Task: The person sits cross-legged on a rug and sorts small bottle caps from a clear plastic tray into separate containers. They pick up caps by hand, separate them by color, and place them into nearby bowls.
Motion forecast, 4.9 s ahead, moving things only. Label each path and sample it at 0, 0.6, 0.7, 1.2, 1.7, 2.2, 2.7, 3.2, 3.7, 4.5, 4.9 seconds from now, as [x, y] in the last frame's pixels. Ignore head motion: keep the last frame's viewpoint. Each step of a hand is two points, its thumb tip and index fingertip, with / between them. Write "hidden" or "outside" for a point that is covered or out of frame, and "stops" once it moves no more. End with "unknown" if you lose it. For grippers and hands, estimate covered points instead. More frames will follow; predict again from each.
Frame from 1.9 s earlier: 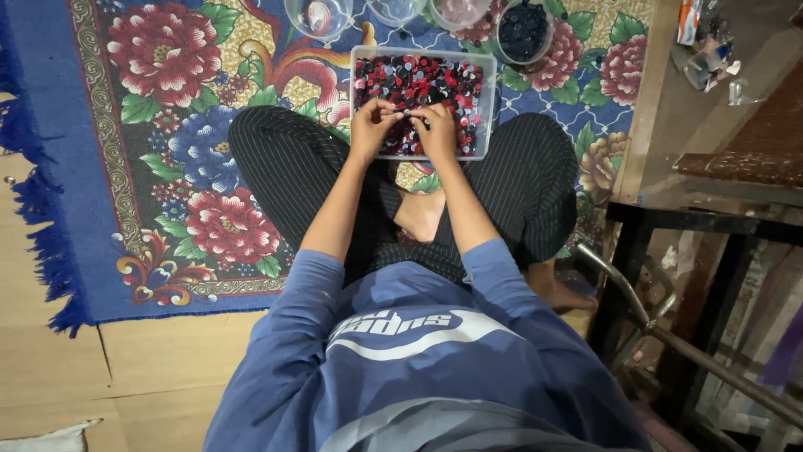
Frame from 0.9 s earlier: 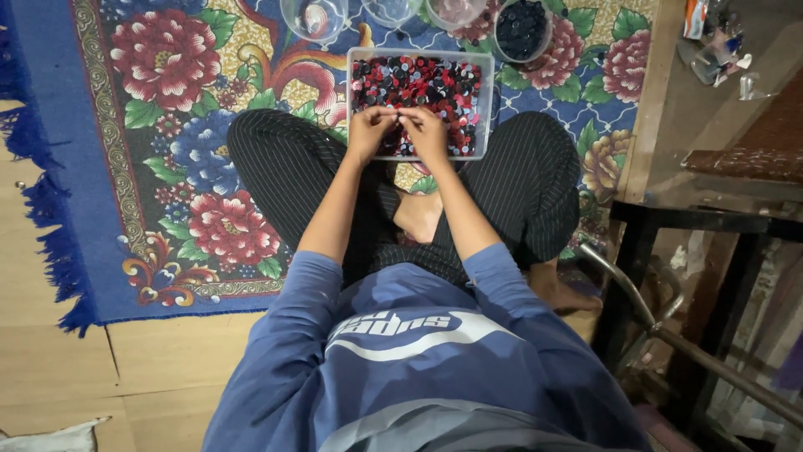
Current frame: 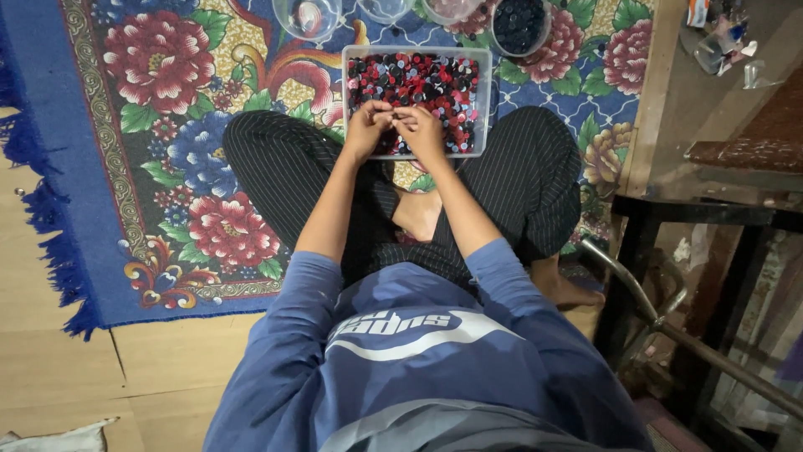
left hand: [388, 116]/[389, 105] [394, 118]/[387, 99] [397, 115]/[388, 99] [393, 115]/[391, 105] [400, 119]/[397, 110] stops
right hand: [394, 122]/[394, 108] [401, 116]/[400, 107] [410, 104]/[412, 96] [497, 69]/[507, 56] [409, 125]/[410, 113] [415, 116]/[416, 106] [422, 110]/[418, 105] [435, 105]/[427, 97] [422, 110]/[423, 100] [412, 115]/[410, 109] [405, 124]/[409, 106]

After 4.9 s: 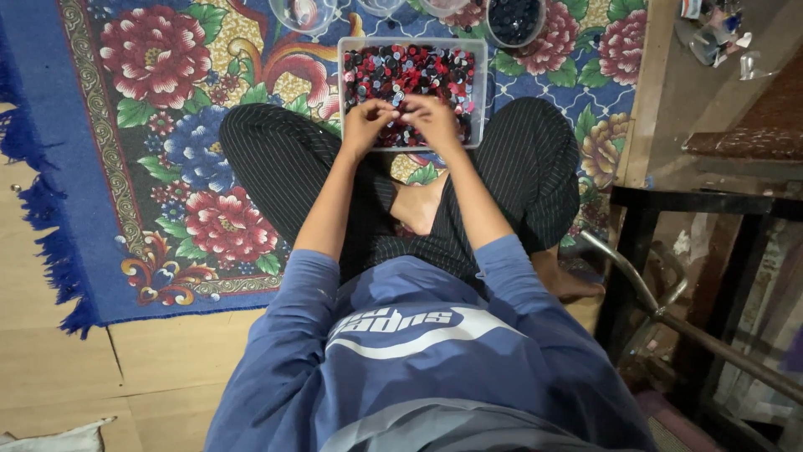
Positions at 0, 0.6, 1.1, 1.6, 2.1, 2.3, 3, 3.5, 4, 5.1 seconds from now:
left hand: [398, 113]/[396, 105] [398, 113]/[401, 105] [390, 109]/[367, 77] [409, 144]/[383, 100] [423, 108]/[394, 73] [395, 102]/[380, 71] [384, 116]/[379, 95] [382, 117]/[378, 97] [378, 94]/[374, 84] [397, 107]/[396, 97]
right hand: [402, 115]/[406, 97] [405, 108]/[409, 102] [492, 64]/[499, 51] [422, 130]/[440, 116] [428, 88]/[433, 72] [435, 86]/[437, 75] [411, 92]/[413, 77] [408, 95]/[409, 88] [415, 96]/[418, 87] [400, 102]/[401, 89]

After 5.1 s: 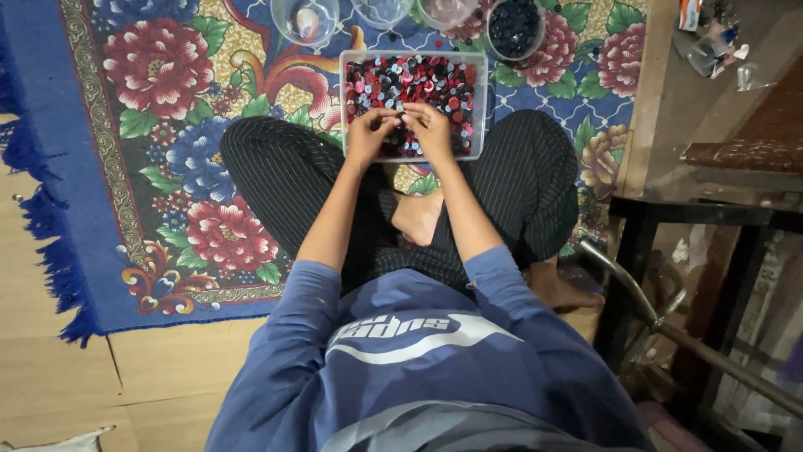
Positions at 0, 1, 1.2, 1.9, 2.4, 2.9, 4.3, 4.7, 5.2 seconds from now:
clear plastic cup: [381, 8] [381, 8] [381, 8] [381, 8] [381, 8] [381, 8] [381, 8] outside [385, 14]
right hand: [402, 115]/[404, 102] [502, 47]/[508, 41] [509, 31]/[513, 19] [433, 43]/[440, 45] [433, 44]/[433, 45] [438, 47]/[444, 45] [431, 48]/[432, 43] [387, 51]/[389, 43] [396, 67]/[384, 54]

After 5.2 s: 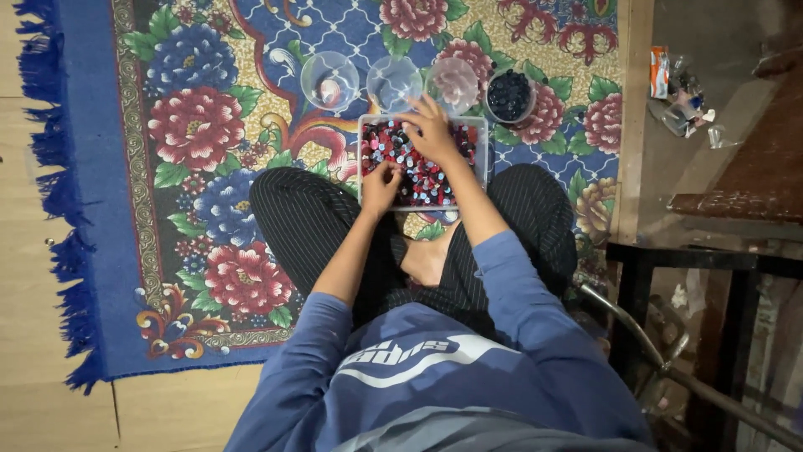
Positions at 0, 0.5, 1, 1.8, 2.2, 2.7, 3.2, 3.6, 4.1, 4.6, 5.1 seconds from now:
right hand: [403, 126]/[393, 115] [426, 122]/[429, 111] [418, 173]/[411, 151] [436, 169]/[431, 159] [414, 170]/[415, 165] [425, 170]/[428, 166] [424, 173]/[423, 164] [418, 174]/[417, 164] [419, 171]/[417, 167] [412, 179]/[415, 173] [415, 177]/[418, 168]

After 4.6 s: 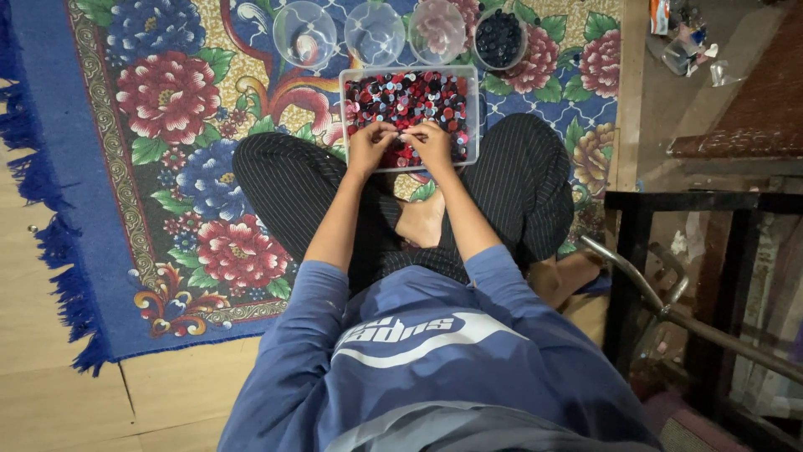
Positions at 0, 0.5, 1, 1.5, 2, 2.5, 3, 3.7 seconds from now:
left hand: [397, 132]/[398, 125] [401, 135]/[402, 123] [398, 131]/[392, 119] [379, 122]/[363, 100] [384, 132]/[386, 123] [388, 127]/[388, 121] [385, 130]/[385, 109] [391, 135]/[386, 118]
right hand: [400, 135]/[403, 129] [404, 133]/[406, 124] [490, 53]/[507, 35] [387, 133]/[378, 115] [403, 131]/[403, 115] stops

